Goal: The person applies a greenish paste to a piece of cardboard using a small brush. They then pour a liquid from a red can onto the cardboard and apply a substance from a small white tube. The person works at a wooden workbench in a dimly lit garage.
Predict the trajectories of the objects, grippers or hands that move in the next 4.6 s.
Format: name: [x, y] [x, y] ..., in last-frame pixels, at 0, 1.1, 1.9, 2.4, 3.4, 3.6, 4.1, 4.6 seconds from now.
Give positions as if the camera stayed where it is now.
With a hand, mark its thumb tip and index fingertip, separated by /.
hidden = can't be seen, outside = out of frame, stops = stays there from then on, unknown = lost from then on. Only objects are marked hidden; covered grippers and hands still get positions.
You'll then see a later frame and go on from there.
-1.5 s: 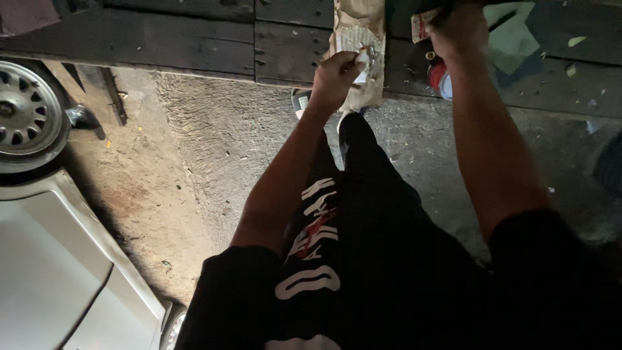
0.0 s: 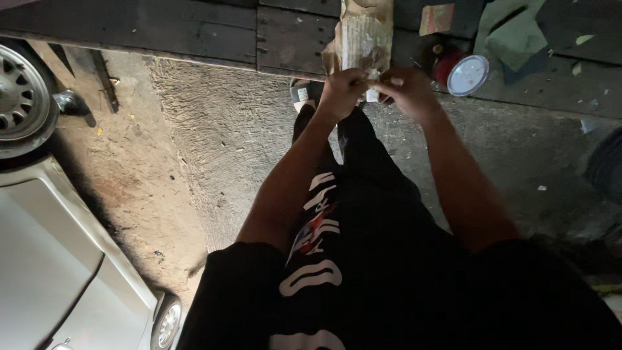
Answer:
small white tube: [373, 87] [365, 75] [370, 85] [375, 86] [380, 76] [386, 72] [381, 84] [413, 79]
small cardboard scrap with red print: [437, 19] [426, 32] hidden hidden [391, 46] [396, 45] [370, 58] [373, 74]
left hand: [370, 82]/[367, 79] [364, 71]/[360, 71] [371, 82]/[367, 72] [372, 79]/[371, 78] [379, 79]/[372, 68] [373, 79]/[367, 61] [369, 79]/[370, 72] [360, 76]/[363, 67]
right hand: [373, 85]/[371, 81] [436, 38]/[454, 22] [380, 79]/[377, 73] [381, 82]/[379, 76] [383, 79]/[381, 71] [390, 77]/[387, 66] [390, 83]/[380, 75] [412, 84]/[409, 75]

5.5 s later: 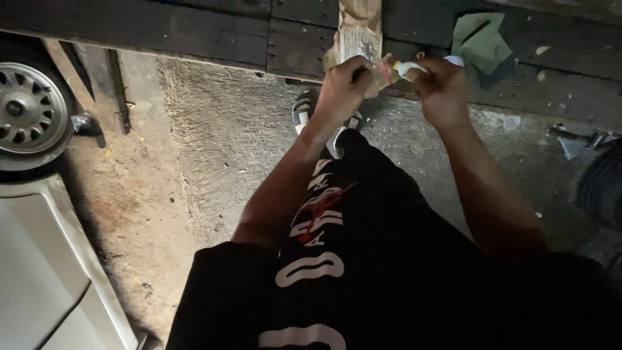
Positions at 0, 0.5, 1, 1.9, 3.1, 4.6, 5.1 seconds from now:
small white tube: [410, 69] [457, 29] [478, 11] [466, 37] stops
small cardboard scrap with red print: [383, 72] [386, 49] [389, 39] [392, 52] [405, 63] stops
left hand: [367, 72]/[370, 72] [368, 52]/[373, 44] [369, 43]/[376, 35] [376, 48]/[380, 50] [393, 56]/[392, 61] [387, 55]/[390, 63] [385, 56]/[388, 63]
right hand: [410, 72]/[408, 65] [457, 34]/[456, 34] [463, 26]/outside outside outside/[518, 2] outside/[505, 2] outside

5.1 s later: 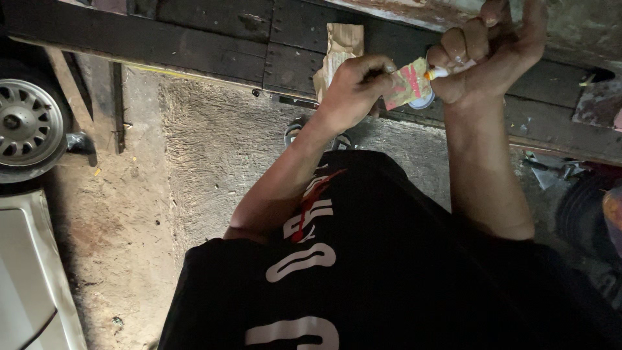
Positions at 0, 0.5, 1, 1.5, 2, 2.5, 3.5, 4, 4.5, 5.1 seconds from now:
small white tube: [452, 68] [452, 67] [454, 63] [461, 57] [409, 92] [408, 100] [396, 84] stops
small cardboard scrap with red print: [407, 84] [407, 81] [410, 75] [400, 70] [387, 82] [390, 84] [415, 76] [380, 91] [394, 68] [363, 80]
long torn piece of cardboard: [340, 64] [340, 64] [340, 64] [340, 64] [340, 64] [340, 64] [340, 64] [350, 71] [331, 83] [338, 71]
left hand: [392, 77]/[394, 84] [391, 76]/[394, 81] [389, 75]/[396, 68] [371, 81]/[375, 80] [349, 102]/[352, 98] [345, 110]/[347, 106] [346, 111]/[344, 108] [328, 102]/[316, 93] [315, 109]/[315, 108] [315, 101]/[302, 81]
right hand: [544, 5]/[490, 37] [544, 3]/[488, 33] [542, 2]/[486, 35] [490, 45]/[488, 47] [413, 91]/[419, 85] [403, 111]/[410, 110] [388, 105]/[389, 108] [370, 114]/[371, 113] [385, 98]/[381, 98] [354, 112]/[357, 113]

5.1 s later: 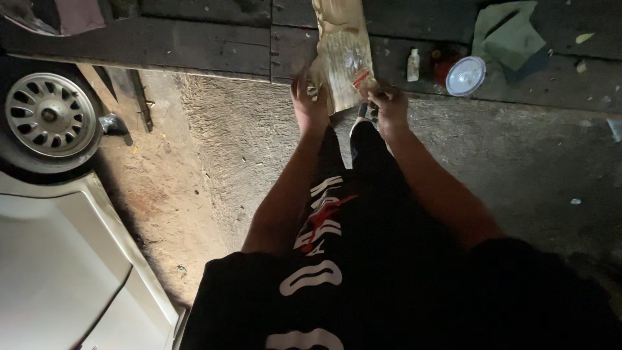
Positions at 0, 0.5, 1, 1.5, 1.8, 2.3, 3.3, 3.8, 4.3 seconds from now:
small white tube: [413, 65] [413, 65] [400, 45] [394, 50] [396, 59] [398, 72] [399, 95] [400, 102] [413, 59]
tiny tube cap: hidden hidden hidden [413, 16] [404, 40] [405, 58] [409, 80] [413, 91] [421, 46]
left hand: [323, 88]/[306, 68] [357, 77]/[353, 63] [406, 55]/[392, 50] [399, 52]/[392, 45] [398, 65]/[389, 52] [401, 74]/[392, 64] [400, 93]/[393, 85] [403, 97]/[401, 86] [328, 81]/[321, 70]
right hand: [370, 92]/[374, 92] [435, 46]/[441, 42] [424, 40]/[437, 27] [417, 22]/[417, 13] [408, 40]/[407, 32] [410, 59]/[409, 51] [409, 83]/[417, 73] [416, 90]/[416, 81] [419, 51]/[418, 37]

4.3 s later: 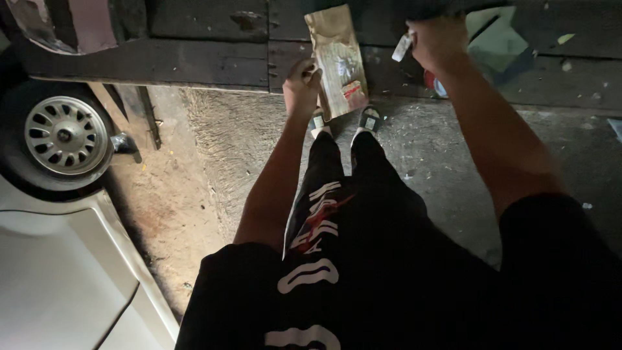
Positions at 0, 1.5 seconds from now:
small white tube: [402, 47] [458, 61]
small cardboard scrap with red print: [355, 94] [439, 99]
long torn piece of cardboard: [337, 62] [381, 70]
tiny tube cap: [410, 34] [469, 47]
left hand: [320, 72]/[313, 61] [342, 113]/[341, 91]
right hand: [409, 38]/[407, 25] [446, 102]/[451, 87]

